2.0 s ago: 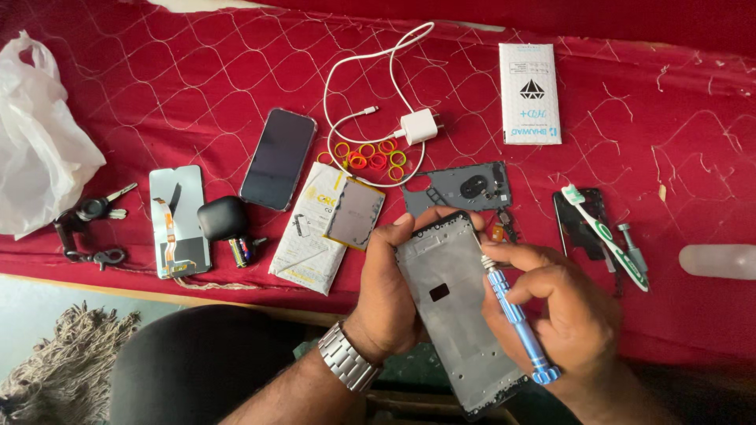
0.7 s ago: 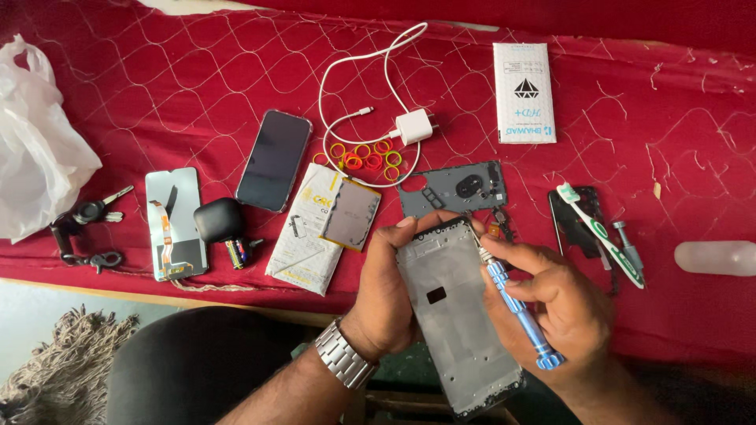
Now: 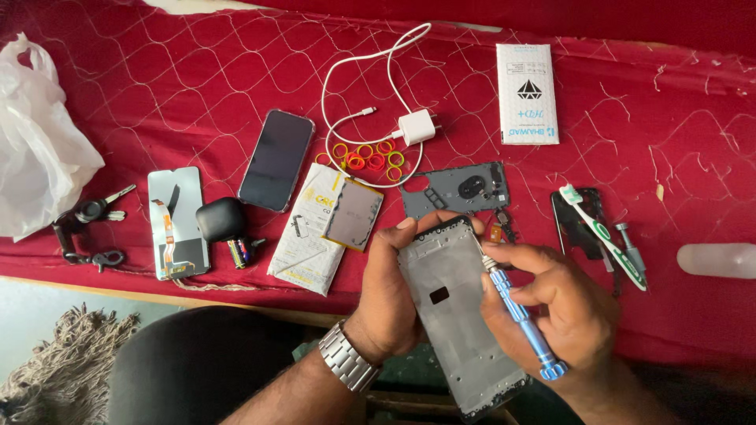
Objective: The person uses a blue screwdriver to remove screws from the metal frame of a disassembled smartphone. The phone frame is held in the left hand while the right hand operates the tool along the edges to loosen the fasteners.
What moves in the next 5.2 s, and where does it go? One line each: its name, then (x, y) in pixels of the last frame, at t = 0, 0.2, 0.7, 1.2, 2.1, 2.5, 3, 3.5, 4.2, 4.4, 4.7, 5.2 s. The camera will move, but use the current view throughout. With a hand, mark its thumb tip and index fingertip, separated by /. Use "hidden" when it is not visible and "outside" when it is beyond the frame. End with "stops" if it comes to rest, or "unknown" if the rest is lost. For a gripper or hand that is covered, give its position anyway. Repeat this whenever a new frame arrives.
grey metal phone frame: (463, 316) (467, 319) (461, 324) (455, 330) (453, 333) (454, 327) (448, 329) (443, 334) (444, 338) (442, 339) (446, 334) (437, 321)
blue screwdriver: (519, 313) (517, 309) (565, 304) (572, 307) (543, 311) (534, 301) (547, 304) (562, 304) (574, 295) (572, 292) (617, 285) (532, 293)
left hand: (406, 215)/(472, 225) (415, 221)/(475, 228) (412, 211)/(477, 227) (409, 212)/(479, 230) (411, 209)/(484, 232) (412, 209)/(477, 225) (417, 208)/(481, 233) (415, 209)/(484, 233) (424, 212)/(488, 240) (427, 212)/(483, 250) (420, 208)/(494, 240) (426, 202)/(493, 252)
right hand: (481, 281)/(527, 290) (486, 275)/(527, 285) (523, 265)/(567, 241) (540, 279)/(551, 264) (503, 280)/(541, 277) (498, 287)/(527, 274) (511, 280)/(538, 276) (520, 278)/(549, 270) (525, 275)/(558, 270) (527, 280)/(556, 272) (579, 262)/(574, 231) (496, 246)/(509, 242)

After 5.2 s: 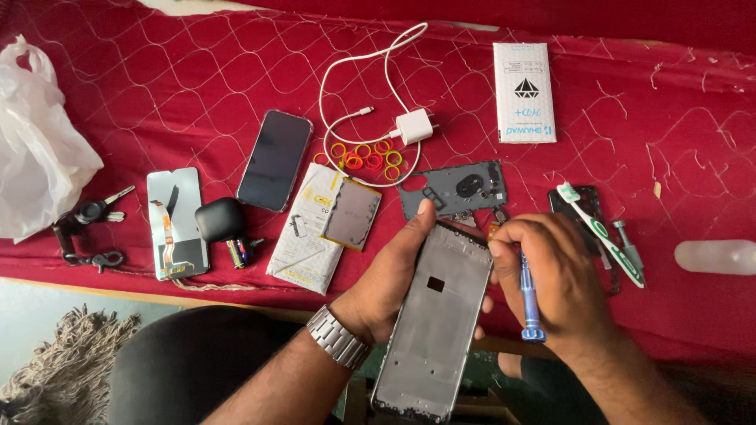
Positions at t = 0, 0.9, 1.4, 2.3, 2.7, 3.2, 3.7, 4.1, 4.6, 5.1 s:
grey metal phone frame: (433, 320) (432, 320) (433, 313) (422, 321) (419, 319) (418, 321) stops
blue screwdriver: (528, 290) (594, 327) (657, 366) (552, 305) (551, 304) (554, 306) (553, 307) (561, 308) stops
left hand: (421, 201)/(489, 250) (417, 196)/(486, 232) (412, 194)/(480, 228) (416, 193)/(482, 235) (412, 195)/(475, 232) (414, 195)/(476, 232) (417, 200)/(477, 237) stops
right hand: (492, 244)/(504, 240) (562, 275)/(559, 265) (655, 333)/(630, 301) (507, 285)/(526, 262) (506, 284)/(520, 264) (512, 284)/(523, 270) (503, 284)/(516, 272) (506, 281)/(530, 270) (504, 284)/(524, 273) (505, 281)/(530, 272)

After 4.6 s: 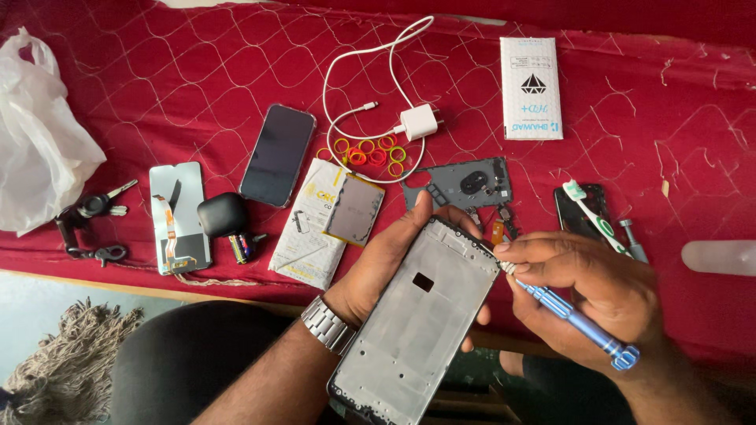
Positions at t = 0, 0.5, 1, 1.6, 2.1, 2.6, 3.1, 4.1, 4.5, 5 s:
grey metal phone frame: (415, 321) (417, 322) (415, 324) (417, 331) (421, 329) (427, 324) (426, 332) (429, 323) (433, 328) (435, 326)
blue screwdriver: (559, 306) (562, 309) (560, 297) (528, 295) (551, 291) (508, 296) (530, 305) (522, 291) (510, 296) (503, 293)
left hand: (419, 193)/(478, 234) (420, 192)/(481, 236) (421, 194)/(479, 236) (439, 212)/(476, 253) (434, 206)/(482, 253) (442, 212)/(476, 273) (444, 208)/(490, 257) (446, 216)/(482, 270) (450, 221)/(490, 282) (453, 232)/(487, 236)
right hand: (506, 281)/(526, 270) (507, 278)/(532, 270) (501, 272)/(527, 256) (484, 260)/(488, 255) (494, 248)/(488, 244) (478, 256)/(489, 244) (493, 263)/(506, 258) (480, 258)/(487, 245) (484, 260)/(497, 241) (485, 266)/(497, 252)

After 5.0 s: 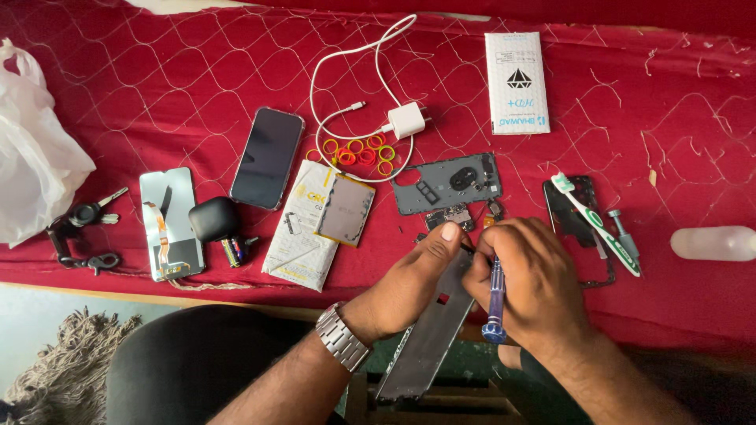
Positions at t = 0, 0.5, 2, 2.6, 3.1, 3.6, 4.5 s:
grey metal phone frame: (430, 325) (427, 314) (427, 317) (414, 331) (414, 340) (414, 337) (418, 325)
blue screwdriver: (496, 289) (534, 315) (513, 297) (513, 284) (516, 281) (515, 285) (580, 280)
left hand: (445, 230)/(480, 233) (418, 201)/(465, 236) (439, 209)/(474, 261) (438, 214)/(489, 279) (444, 224)/(493, 298) (441, 222)/(482, 296) (438, 214)/(485, 290)
right hand: (478, 263)/(488, 249) (499, 269)/(513, 267) (480, 263)/(492, 263) (468, 255)/(473, 249) (470, 248)/(479, 249) (471, 259)/(469, 249) (534, 223)/(516, 239)

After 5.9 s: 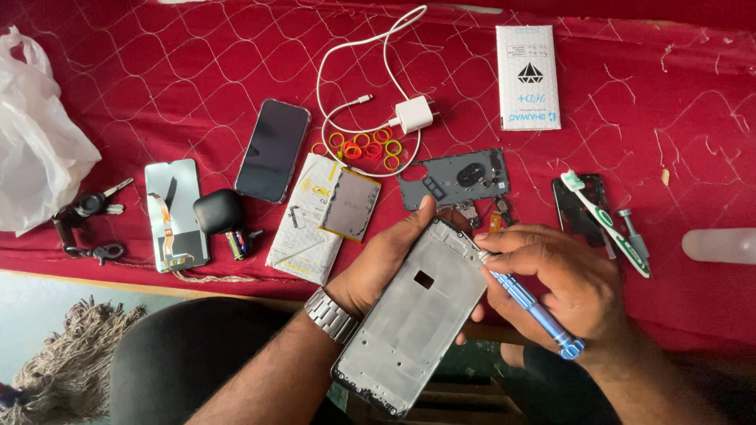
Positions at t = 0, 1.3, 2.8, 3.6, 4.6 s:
grey metal phone frame: (415, 318) (416, 324) (419, 332) (422, 334) (424, 325)
blue screwdriver: (523, 297) (524, 302) (530, 303) (527, 285) (587, 291)
left hand: (425, 196)/(484, 244) (429, 205)/(484, 255) (439, 211)/(494, 256) (444, 216)/(492, 267) (439, 208)/(493, 280)
right hand: (480, 274)/(496, 262) (477, 273)/(518, 271) (483, 276)/(516, 267) (479, 266)/(484, 233) (553, 236)/(537, 241)

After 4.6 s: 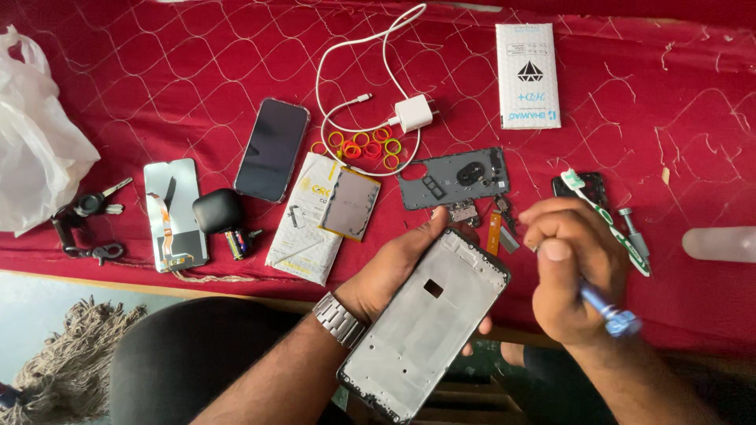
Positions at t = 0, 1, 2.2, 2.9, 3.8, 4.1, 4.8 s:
grey metal phone frame: (423, 325) (420, 323) (422, 333) (421, 341) (423, 338) (421, 347) (417, 348)
blue screwdriver: (586, 290) (518, 291) (528, 302) (539, 281) (542, 283) (551, 271) (516, 295)
left hand: (438, 207)/(492, 280) (441, 208)/(494, 265) (441, 213)/(486, 253) (446, 222)/(498, 297) (448, 218)/(505, 281) (452, 237)/(497, 319) (454, 224)/(492, 302)
right hand: (553, 236)/(536, 241) (476, 273)/(505, 255) (484, 280)/(514, 266) (495, 278)/(514, 261) (498, 272)/(525, 262) (508, 268)/(527, 264) (468, 280)/(468, 264)

